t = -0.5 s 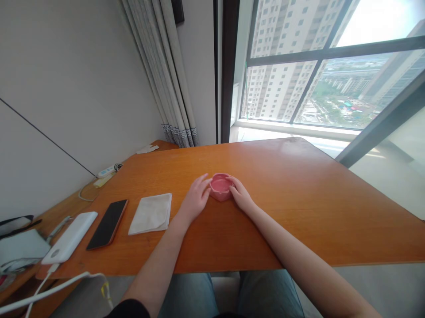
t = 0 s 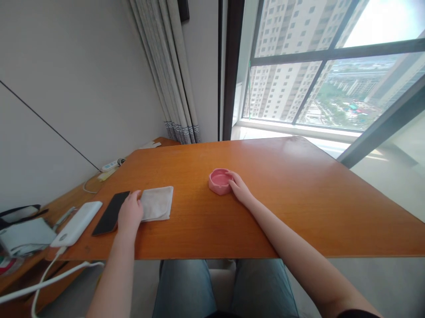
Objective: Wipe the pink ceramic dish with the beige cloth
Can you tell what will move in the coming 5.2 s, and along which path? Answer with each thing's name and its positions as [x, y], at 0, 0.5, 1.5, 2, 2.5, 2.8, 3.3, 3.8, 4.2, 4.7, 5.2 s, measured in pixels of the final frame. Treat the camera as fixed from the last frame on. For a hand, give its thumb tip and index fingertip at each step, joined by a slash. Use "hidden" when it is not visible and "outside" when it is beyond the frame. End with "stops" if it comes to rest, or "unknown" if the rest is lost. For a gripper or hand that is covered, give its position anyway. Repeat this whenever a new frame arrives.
pink ceramic dish: [220, 181] [221, 181] [219, 191] [220, 180] [218, 176] [215, 170] [209, 169] [209, 168] [208, 170] [207, 172] [210, 170]
beige cloth: [155, 203] [156, 205] [226, 173] [239, 155] [217, 191] [213, 188] [214, 190] [212, 190] [211, 191] [209, 195] [213, 194]
left hand: [138, 199]/[140, 191] [147, 202]/[139, 198] [216, 167]/[215, 161] [203, 170]/[208, 172] [209, 172]/[211, 175] [209, 171]/[205, 165] [209, 173]/[198, 161] [207, 174]/[199, 160] [206, 174]/[200, 160] [206, 172]/[196, 160] [210, 174]/[201, 160]
right hand: [229, 180]/[225, 174] [229, 180]/[225, 173] [237, 168]/[227, 169] [240, 165]/[236, 160] [219, 187]/[218, 187] [216, 182]/[216, 185] [214, 184]/[213, 186] [212, 183]/[211, 185] [212, 187]/[210, 188] [211, 188]/[212, 189] [212, 184]/[211, 184]

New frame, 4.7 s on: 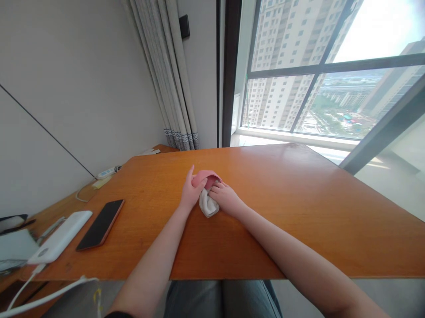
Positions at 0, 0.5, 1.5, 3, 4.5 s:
beige cloth: [209, 203] [213, 203] [214, 196] [215, 199] [215, 185]
left hand: [206, 179]/[195, 166] [210, 181]/[201, 167] [206, 180]/[197, 166] [212, 181]/[203, 170] [208, 177]/[208, 173]
right hand: [210, 196]/[211, 198] [212, 192]/[211, 192] [213, 191]/[210, 191] [214, 190]/[212, 190] [221, 189]/[215, 173]

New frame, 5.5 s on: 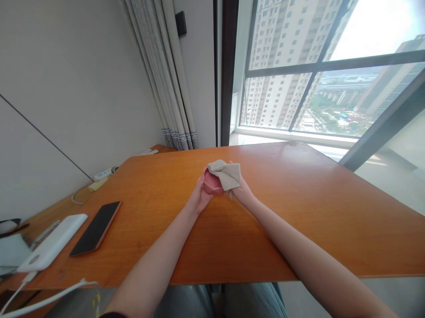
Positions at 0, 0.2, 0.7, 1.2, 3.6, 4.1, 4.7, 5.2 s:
beige cloth: [226, 174] [230, 174] [221, 178] [216, 180] [231, 175] [228, 178] [235, 175] [234, 172]
right hand: [223, 177]/[223, 167] [227, 176]/[224, 170] [218, 183]/[218, 171] [215, 191]/[210, 177] [226, 174]/[221, 171] [223, 177]/[220, 169] [226, 175]/[223, 167] [227, 174]/[225, 165]

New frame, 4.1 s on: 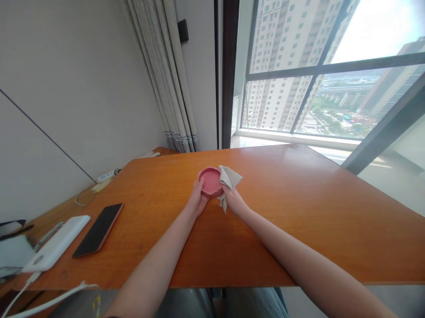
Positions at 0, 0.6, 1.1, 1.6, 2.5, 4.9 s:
pink ceramic dish: [211, 181] [219, 185] [219, 183] [213, 180] [219, 192] [216, 185]

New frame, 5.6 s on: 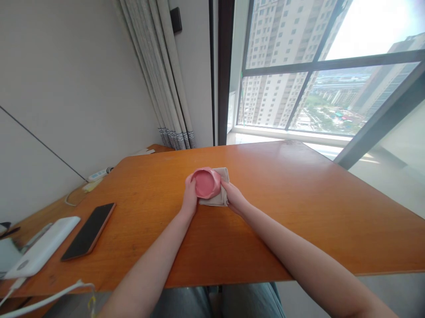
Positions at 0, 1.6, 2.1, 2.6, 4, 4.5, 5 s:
pink ceramic dish: [207, 183] [205, 180] [208, 183] [209, 184] [237, 172] [273, 170] [274, 171]
beige cloth: [218, 192] [217, 194] [219, 197] [219, 196] [223, 198] [218, 194] [208, 189]
left hand: [197, 178]/[195, 174] [194, 177]/[200, 175] [197, 177]/[201, 175] [197, 177]/[202, 177] [215, 184]/[218, 181] [218, 204]/[223, 202] [187, 182]/[188, 182]
right hand: [220, 177]/[213, 176] [219, 178]/[214, 176] [222, 177]/[215, 177] [223, 177]/[217, 178] [246, 164]/[241, 162] [286, 164]/[282, 162] [290, 164]/[295, 159]

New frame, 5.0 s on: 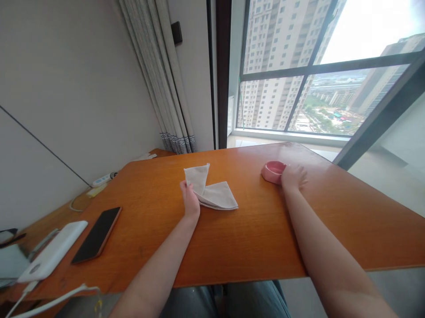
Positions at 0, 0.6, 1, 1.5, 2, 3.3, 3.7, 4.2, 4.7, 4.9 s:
beige cloth: [211, 191] [210, 188] [213, 193] [213, 190] [204, 191] [274, 204] [311, 206] stops
left hand: [190, 185]/[191, 185] [176, 184]/[170, 180] [216, 196]/[215, 188] [192, 192]/[187, 194] [188, 182]/[185, 175] [210, 195]/[212, 190] [211, 195]/[212, 190] [213, 201]/[220, 196] [215, 201]/[220, 197] [218, 199]/[221, 199]
right hand: [289, 165]/[293, 161] [227, 194]/[225, 187] [219, 193]/[223, 183] [223, 189]/[226, 180] [217, 194]/[214, 189] [268, 199]/[273, 202] [284, 188]/[281, 189] [212, 197]/[204, 191] [214, 197]/[205, 192] [237, 180]/[234, 172]

